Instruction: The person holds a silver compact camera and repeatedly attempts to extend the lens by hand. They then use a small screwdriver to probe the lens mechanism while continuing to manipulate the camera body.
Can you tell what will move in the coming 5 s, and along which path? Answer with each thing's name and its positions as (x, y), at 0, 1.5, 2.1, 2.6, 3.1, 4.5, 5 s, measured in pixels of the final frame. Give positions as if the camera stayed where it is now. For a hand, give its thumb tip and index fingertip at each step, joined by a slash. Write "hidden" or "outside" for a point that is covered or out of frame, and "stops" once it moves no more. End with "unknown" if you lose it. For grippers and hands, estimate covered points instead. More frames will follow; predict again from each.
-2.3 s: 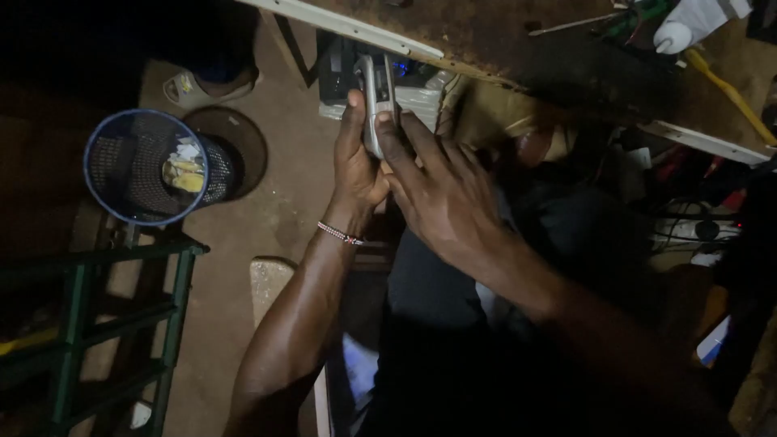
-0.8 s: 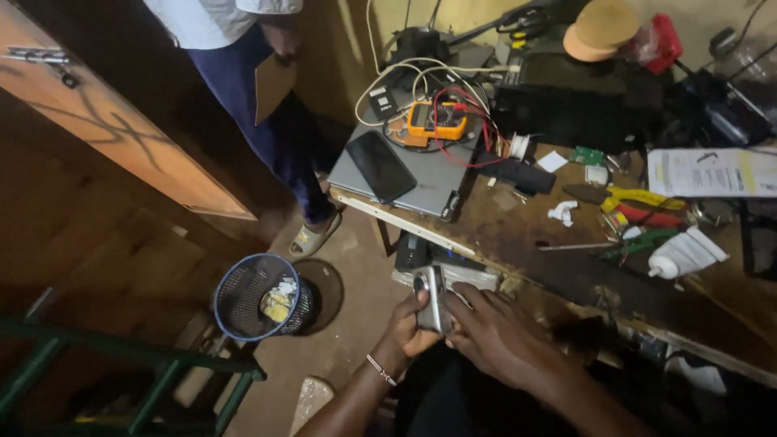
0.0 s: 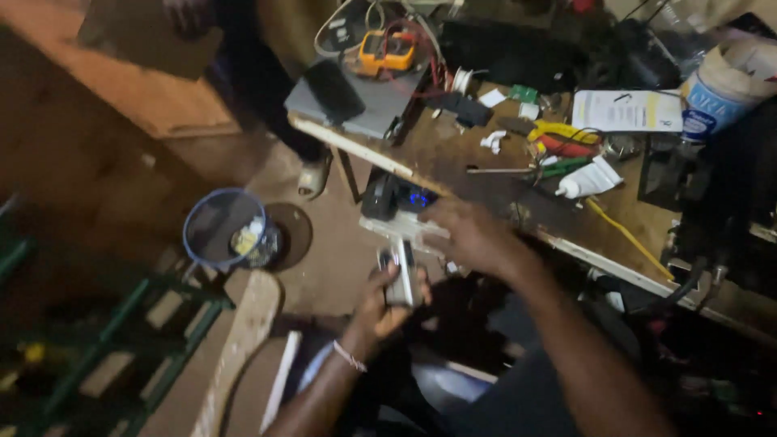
silver compact camera: (399, 274) (387, 176) (395, 180) (390, 184) (391, 180) (403, 187) (400, 194)
left hand: (396, 264)/(410, 264) (380, 146)/(401, 153) (389, 156)/(407, 153) (382, 157)/(406, 160) (376, 155)/(420, 167) (391, 159)/(409, 162) (386, 159)/(406, 174)
right hand: (423, 239)/(425, 223) (389, 215)/(397, 164) (409, 222)/(413, 172) (402, 230)/(404, 179) (411, 226)/(414, 198) (403, 237)/(416, 190) (400, 250)/(419, 202)

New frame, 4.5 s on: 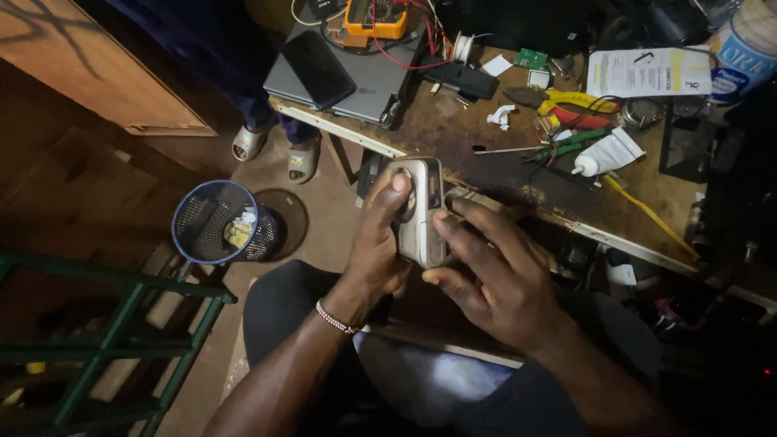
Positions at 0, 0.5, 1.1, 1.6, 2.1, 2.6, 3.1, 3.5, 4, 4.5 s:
left hand: (404, 179)/(423, 177) (395, 175)/(420, 190) (393, 168)/(416, 191) (398, 171)/(418, 185) (401, 171)/(413, 189) (402, 178)/(423, 180) (395, 175)/(421, 181) stops
right hand: (425, 275)/(438, 219) (422, 287)/(440, 228) (418, 281)/(427, 231) (418, 274)/(429, 230) (415, 269)/(426, 227) (414, 274)/(430, 220) (406, 276)/(423, 211) (415, 265)/(429, 203) (409, 269)/(424, 215) (411, 266)/(424, 210)

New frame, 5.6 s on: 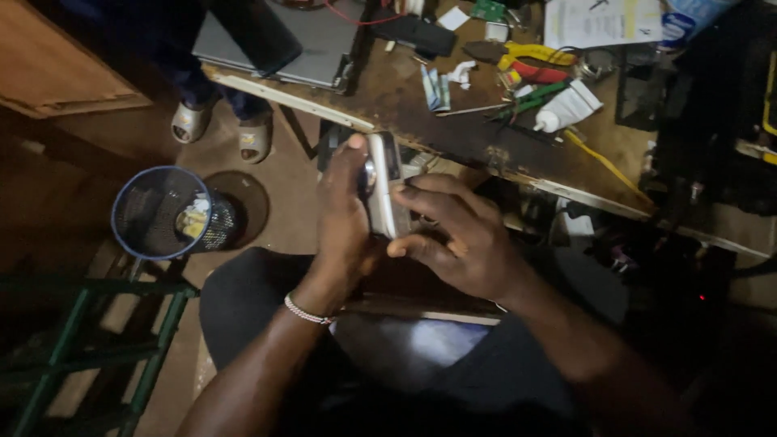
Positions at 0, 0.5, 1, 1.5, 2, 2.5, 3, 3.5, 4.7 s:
silver compact camera: (382, 186) (381, 182) (380, 177) (371, 174) (380, 179) (379, 182) (377, 173) (384, 176) (372, 177)
left hand: (348, 143)/(368, 150) (349, 138)/(370, 146) (350, 137)/(371, 143) (346, 142)/(363, 143) (353, 139)/(374, 144) (344, 143)/(363, 151) (342, 135)/(358, 128) (356, 133)/(370, 130) (328, 151)/(356, 128)
right hand: (394, 240)/(398, 188) (386, 240)/(393, 184) (394, 233)/(392, 181) (384, 232)/(383, 186) (393, 232)/(394, 187) (392, 238)/(401, 186) (381, 235)/(392, 165) (397, 218)/(393, 175) (402, 225)/(400, 178)

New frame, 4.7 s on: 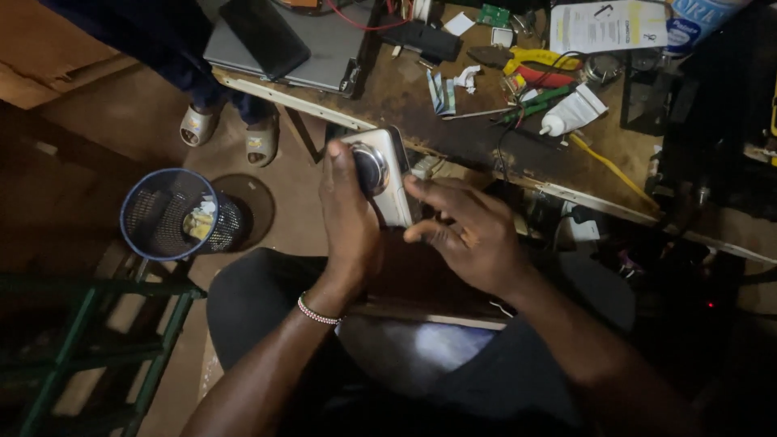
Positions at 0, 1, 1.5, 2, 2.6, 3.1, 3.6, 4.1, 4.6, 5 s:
silver compact camera: (379, 177) (408, 174) (419, 182) (424, 182) (419, 183) (420, 186) stops
left hand: (336, 151)/(363, 130) (410, 183)/(392, 123) (416, 183)/(403, 122) (418, 177)/(407, 124) (391, 150)/(409, 123) (403, 152)/(419, 125) (404, 157)/(419, 132) (398, 150)/(421, 128) (401, 156)/(417, 130) (406, 160)/(424, 135)
right hand: (407, 224)/(406, 178) (431, 197)/(442, 141) (437, 193)/(446, 140) (444, 180)/(451, 143) (439, 186)/(441, 169) (433, 182)/(444, 165) (433, 185)/(442, 167) (430, 185)/(443, 164) (429, 182)/(438, 165) (432, 184)/(437, 172)

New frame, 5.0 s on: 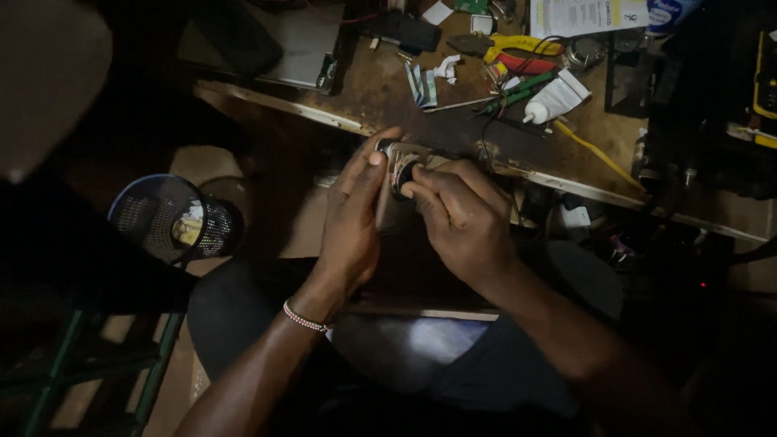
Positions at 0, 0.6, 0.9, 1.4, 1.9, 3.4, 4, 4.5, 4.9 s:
left hand: (381, 157)/(399, 130) (371, 150)/(403, 126) (373, 150)/(401, 127) (377, 151)/(402, 126) (375, 150)/(402, 127) (375, 150)/(402, 129) (379, 152)/(399, 132) (372, 151)/(413, 133) (372, 154)/(416, 132)
right hand: (410, 181)/(414, 168) (414, 179)/(417, 158) (412, 180)/(418, 160) (410, 179)/(415, 165) (411, 180)/(419, 161) (411, 180)/(416, 165) (411, 181)/(412, 170) (447, 180)/(446, 169) (440, 190)/(437, 175)

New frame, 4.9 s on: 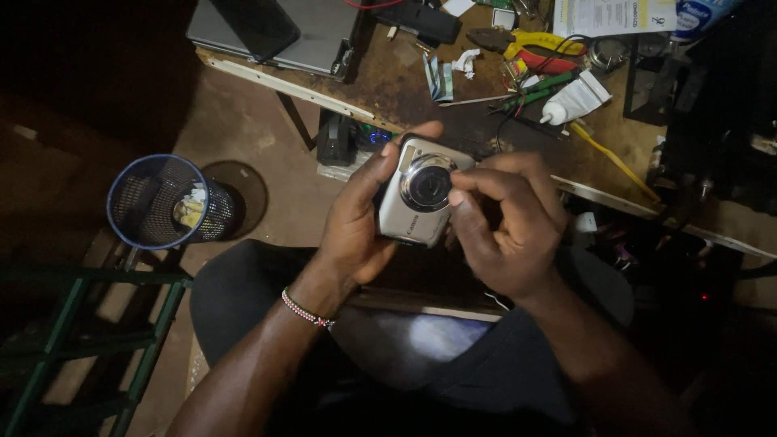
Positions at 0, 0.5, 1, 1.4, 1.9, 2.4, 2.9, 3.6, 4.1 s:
left hand: (392, 148)/(438, 128) (392, 147)/(436, 129) (390, 146)/(434, 130) (392, 147)/(434, 130) (411, 163)/(436, 131) (416, 173)/(433, 133) (423, 179)/(435, 136) (388, 150)/(430, 129) (415, 163)/(439, 136)
right hand: (461, 190)/(460, 175) (447, 193)/(451, 177) (449, 195)/(449, 173) (450, 195)/(454, 182) (458, 185)/(464, 185) (462, 188)/(463, 190) (466, 196)/(469, 200) (503, 203)/(509, 196) (511, 184)/(508, 186)

